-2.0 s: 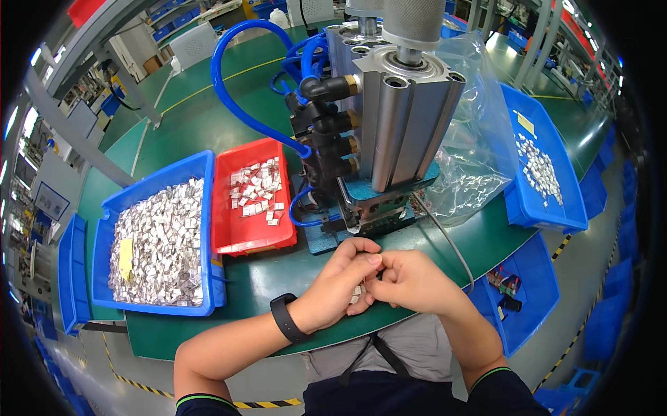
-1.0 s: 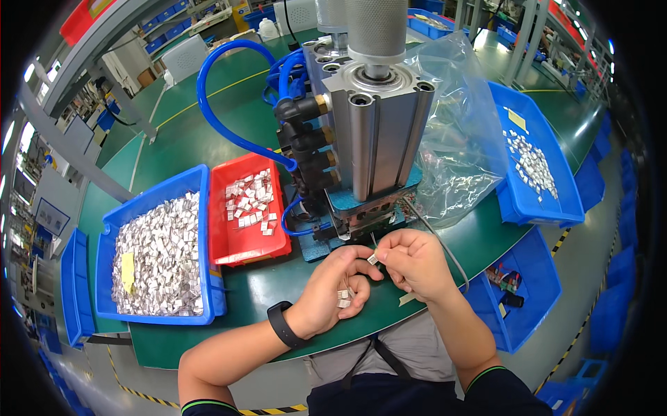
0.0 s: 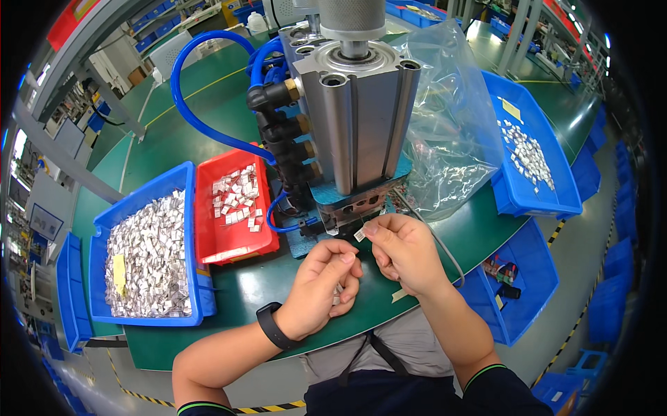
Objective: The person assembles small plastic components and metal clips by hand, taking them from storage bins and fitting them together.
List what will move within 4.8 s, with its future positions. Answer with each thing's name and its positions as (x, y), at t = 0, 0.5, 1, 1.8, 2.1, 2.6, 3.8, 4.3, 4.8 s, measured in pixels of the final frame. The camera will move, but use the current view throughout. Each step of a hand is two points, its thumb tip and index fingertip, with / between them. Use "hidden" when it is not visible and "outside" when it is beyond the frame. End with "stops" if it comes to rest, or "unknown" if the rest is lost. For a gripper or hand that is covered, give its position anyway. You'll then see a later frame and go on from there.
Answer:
small white component with wire leads: (360, 235) (359, 235) (358, 236) (394, 268) hidden hidden hidden hidden hidden
right hand: (370, 226)/(365, 232) (370, 226)/(366, 232) (370, 226)/(366, 233) (375, 243)/(371, 242) (358, 276)/(356, 278) (347, 285)/(348, 282) (371, 235)/(368, 241) (370, 230)/(371, 240) (368, 245)/(363, 248)

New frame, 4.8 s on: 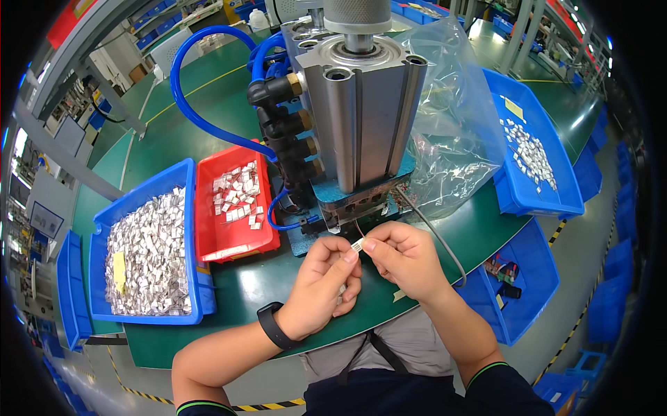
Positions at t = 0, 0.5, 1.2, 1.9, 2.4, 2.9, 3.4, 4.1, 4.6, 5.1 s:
small white component with wire leads: hidden hidden hidden (370, 265) (359, 255) (371, 247) (371, 226) (367, 250) (357, 251) (374, 302)
left hand: (350, 257)/(351, 251) (351, 258)/(355, 253) (340, 247)/(358, 239) (348, 253)/(364, 256) (346, 255)/(350, 253) (332, 248)/(348, 265) (336, 248)/(350, 256) (345, 252)/(361, 252) (346, 252)/(356, 250) (332, 255)/(359, 243)
right hand: (370, 244)/(365, 247) (363, 240)/(362, 239) (339, 287)/(342, 285) (374, 240)/(368, 242) (362, 260)/(364, 261) (374, 248)/(378, 253) (378, 224)/(381, 234) (374, 246)/(378, 255) (362, 252)/(364, 259) (344, 309)/(349, 296)

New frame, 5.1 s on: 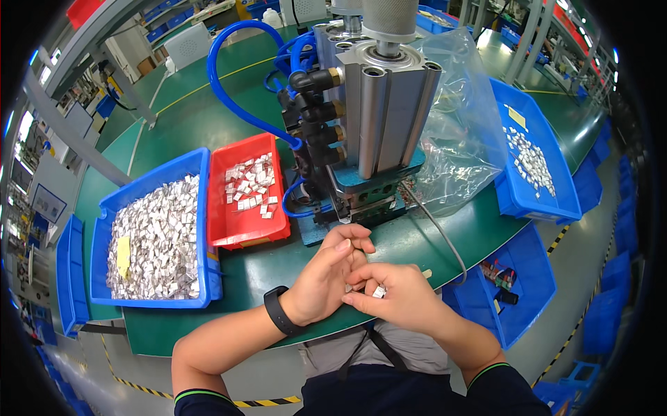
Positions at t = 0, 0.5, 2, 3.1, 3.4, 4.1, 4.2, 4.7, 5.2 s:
small white component with wire leads: (348, 288) (380, 262) (375, 225) (373, 228) (372, 244) (364, 262) (363, 262) (362, 263) (365, 257)
left hand: (342, 242)/(367, 234) (366, 257)/(368, 231) (372, 268)/(373, 260) (372, 264)/(373, 255) (366, 256)/(371, 256) (357, 248)/(364, 247) (357, 248)/(362, 248) stops
right hand: (350, 298)/(355, 285) (390, 263)/(390, 262) (384, 220)/(387, 229) (382, 221)/(386, 230) (380, 241)/(380, 242) (371, 259)/(368, 263) (369, 259)/(370, 263) (369, 257)/(365, 259) (375, 249)/(368, 253)

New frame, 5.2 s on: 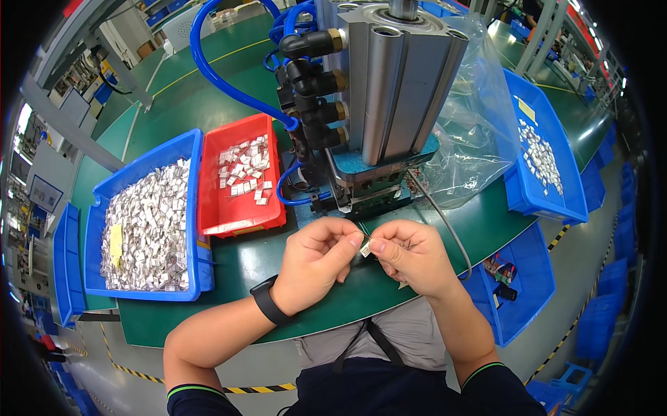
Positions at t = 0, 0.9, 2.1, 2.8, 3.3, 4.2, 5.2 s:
small white component with wire leads: (366, 250) (362, 255) (363, 254) (362, 254) (388, 245) (379, 214) (377, 212)
left hand: (357, 238)/(358, 239) (359, 242)/(363, 240) (359, 241)/(363, 231) (356, 237)/(359, 238) (378, 227)/(380, 219) (358, 239)/(361, 233) (356, 237)/(361, 232)
right hand: (377, 242)/(370, 246) (373, 246)/(366, 252) (373, 248)/(368, 249) (370, 251)/(369, 254) (394, 240)/(397, 245) (390, 206)/(399, 227) (389, 205)/(394, 221)

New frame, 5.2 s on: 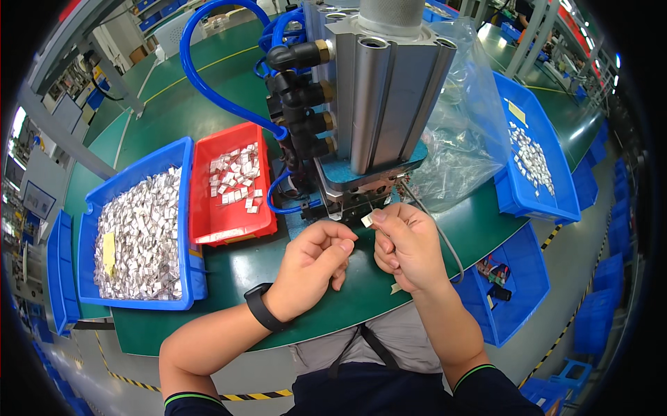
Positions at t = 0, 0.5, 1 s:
small white component with wire leads: (368, 219) (355, 257) (379, 260)
right hand: (380, 212)/(385, 228) (366, 249)/(361, 255) (392, 260)/(390, 265)

